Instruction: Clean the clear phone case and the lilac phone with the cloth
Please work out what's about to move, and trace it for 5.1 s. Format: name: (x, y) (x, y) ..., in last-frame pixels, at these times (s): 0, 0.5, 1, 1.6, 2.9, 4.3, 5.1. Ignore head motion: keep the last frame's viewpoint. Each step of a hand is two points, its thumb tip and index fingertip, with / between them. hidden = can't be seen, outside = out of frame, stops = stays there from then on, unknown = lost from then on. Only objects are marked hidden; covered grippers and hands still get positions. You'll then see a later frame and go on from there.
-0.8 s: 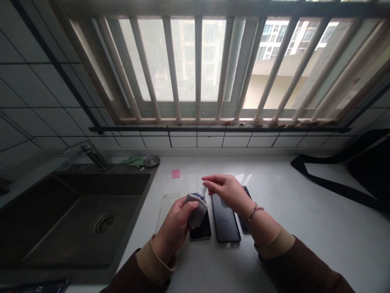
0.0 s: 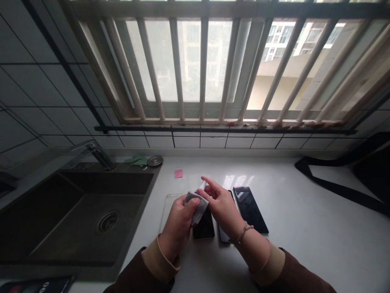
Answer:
grey cleaning cloth: (198, 208) (202, 205) (202, 204) (203, 204) (215, 206) (215, 207) (234, 187)
small white spray bottle: (201, 188) (204, 181) (198, 175) stops
clear phone case: (171, 209) (171, 209) (171, 209) (171, 209) (180, 203) (204, 210) (207, 209)
left hand: (202, 197)/(203, 200) (202, 199)/(206, 195) (204, 197)/(208, 199) (202, 194)/(207, 197) (174, 187)/(174, 189) (195, 189)/(215, 189) (200, 191)/(206, 183)
right hand: (198, 190)/(201, 177) (202, 179)/(203, 174) (199, 178)/(197, 172) (213, 177)/(209, 175) (221, 195)/(213, 202) (220, 197)/(212, 202) (241, 183)/(232, 185)

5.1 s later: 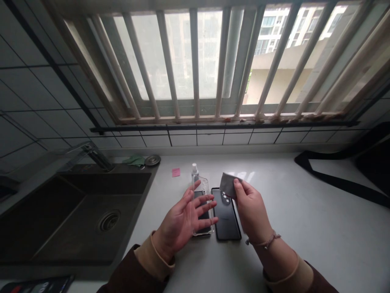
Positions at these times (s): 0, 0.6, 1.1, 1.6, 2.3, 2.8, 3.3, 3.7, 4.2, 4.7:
grey cleaning cloth: (229, 185) (207, 192) (204, 199) (191, 222) (207, 193) (191, 221) (221, 188) (208, 194) (197, 216) (217, 186)
clear phone case: (200, 208) (208, 216) (206, 212) (193, 203) (203, 210) (194, 202) (198, 204) (203, 212) (197, 202) (206, 215)
left hand: (192, 189)/(200, 182) (204, 198)/(211, 184) (198, 195)/(203, 182) (186, 188)/(191, 179) (198, 193)/(207, 188) (185, 187)/(193, 183) (190, 188)/(196, 186) (200, 196)/(208, 188) (188, 187)/(196, 183) (205, 200)/(212, 194)
right hand: (235, 180)/(227, 182) (213, 202)/(202, 187) (208, 208)/(196, 198) (198, 229)/(183, 227) (215, 202)/(203, 189) (199, 227)/(186, 227) (228, 182)/(220, 184) (216, 199)/(205, 190) (204, 217)/(194, 215) (220, 192)/(214, 183)

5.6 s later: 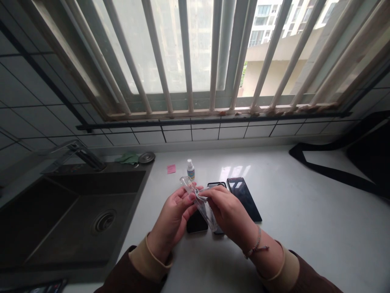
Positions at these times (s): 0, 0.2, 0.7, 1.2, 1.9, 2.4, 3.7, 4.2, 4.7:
grey cleaning cloth: (202, 198) (202, 200) (199, 203) (216, 186) (211, 188) (211, 192) (192, 214) (203, 202) (202, 200)
clear phone case: (199, 202) (189, 195) (185, 191) (194, 200) (203, 203) (194, 204) (191, 199) (193, 204) (188, 198)
left hand: (196, 193)/(198, 185) (186, 188)/(187, 180) (181, 184)/(180, 178) (194, 193)/(190, 178) (207, 211)/(202, 182) (203, 204)/(197, 180) (183, 184)/(190, 184) (186, 184)/(190, 184) (177, 182)/(188, 172)
right hand: (209, 198)/(199, 197) (209, 198)/(201, 199) (210, 204)/(201, 206) (221, 179)/(218, 181) (219, 183)/(212, 182) (220, 188)/(210, 189) (204, 216)/(189, 215) (207, 195)/(198, 195) (210, 193)/(200, 193)

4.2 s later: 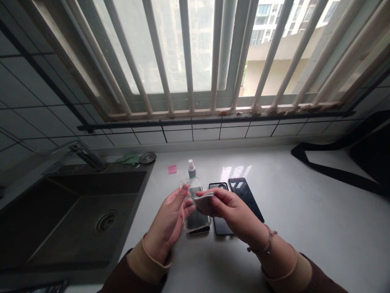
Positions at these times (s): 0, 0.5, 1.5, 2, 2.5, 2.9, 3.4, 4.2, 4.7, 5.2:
grey cleaning cloth: (205, 203) (205, 201) (191, 213) (217, 190) (196, 197) (188, 223) (202, 188) (215, 187) (191, 204) (182, 219)
clear phone case: (194, 205) (190, 199) (190, 199) (188, 199) (193, 202) (186, 199) (198, 211) (192, 207) (195, 207) (183, 198)
left hand: (187, 185)/(191, 184) (178, 183)/(189, 173) (181, 185)/(189, 177) (180, 183)/(189, 176) (187, 186)/(195, 176) (178, 183)/(191, 180) (195, 191)/(209, 185) (189, 189)/(200, 184) (191, 189)/(199, 182) (178, 185)/(192, 183)
right hand: (209, 196)/(200, 196) (212, 194)/(202, 194) (205, 219)/(188, 218) (226, 187)/(218, 184) (208, 208)/(193, 199) (201, 230)/(184, 225) (216, 199)/(203, 185) (227, 182)/(216, 179) (202, 217)/(185, 209) (193, 236)/(181, 232)

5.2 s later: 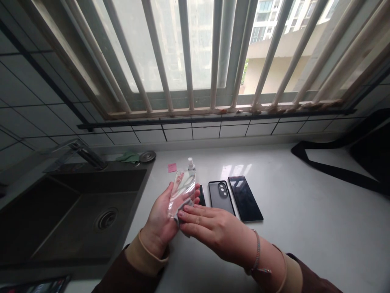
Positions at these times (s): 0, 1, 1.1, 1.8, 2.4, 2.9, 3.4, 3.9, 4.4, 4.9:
grey cleaning cloth: (181, 216) (214, 183) (214, 182) (193, 214) (207, 195) (206, 196) (208, 194) (208, 193) (210, 191) (215, 189)
clear phone case: (182, 195) (195, 215) (193, 211) (170, 191) (173, 193) (163, 199) (163, 197) (160, 208) stops
left hand: (177, 183)/(192, 181) (193, 193)/(208, 190) (192, 191)/(206, 186) (163, 179)/(168, 169) (179, 184)/(171, 172) (171, 199)/(157, 199) (172, 196)/(154, 198) (170, 198)/(155, 200) (170, 200)/(159, 196) (193, 202)/(183, 184)
right hand: (192, 233)/(181, 229) (222, 185)/(213, 180) (221, 186)/(212, 180) (204, 215)/(189, 210) (215, 189)/(207, 186) (213, 190)/(205, 188) (215, 188)/(206, 186) (216, 187)/(208, 184) (219, 185)/(209, 183) (225, 186)/(216, 179)

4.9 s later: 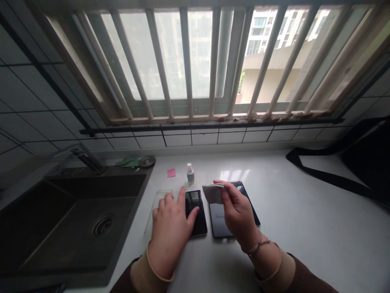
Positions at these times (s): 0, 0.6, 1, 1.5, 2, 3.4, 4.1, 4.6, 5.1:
grey cleaning cloth: (213, 194) (213, 193) (211, 195) (222, 185) (214, 180) (218, 189) (208, 200) (208, 206) (220, 190)
lilac phone: (196, 212) (197, 206) (196, 207) (202, 204) (214, 213) (201, 199) (191, 208) (191, 209) (198, 214)
left hand: (192, 206)/(183, 188) (198, 212)/(188, 190) (203, 206)/(188, 189) (194, 195)/(208, 195) (209, 209)/(222, 205) (199, 197)/(205, 193) (201, 198)/(201, 190) (205, 202)/(202, 191) (193, 192)/(212, 198)
right hand: (223, 190)/(214, 183) (223, 189)/(214, 183) (219, 187)/(211, 183) (228, 180)/(226, 180) (222, 195)/(217, 176) (219, 182)/(219, 182) (210, 190)/(204, 193) (206, 195)/(204, 199) (223, 180)/(219, 183)

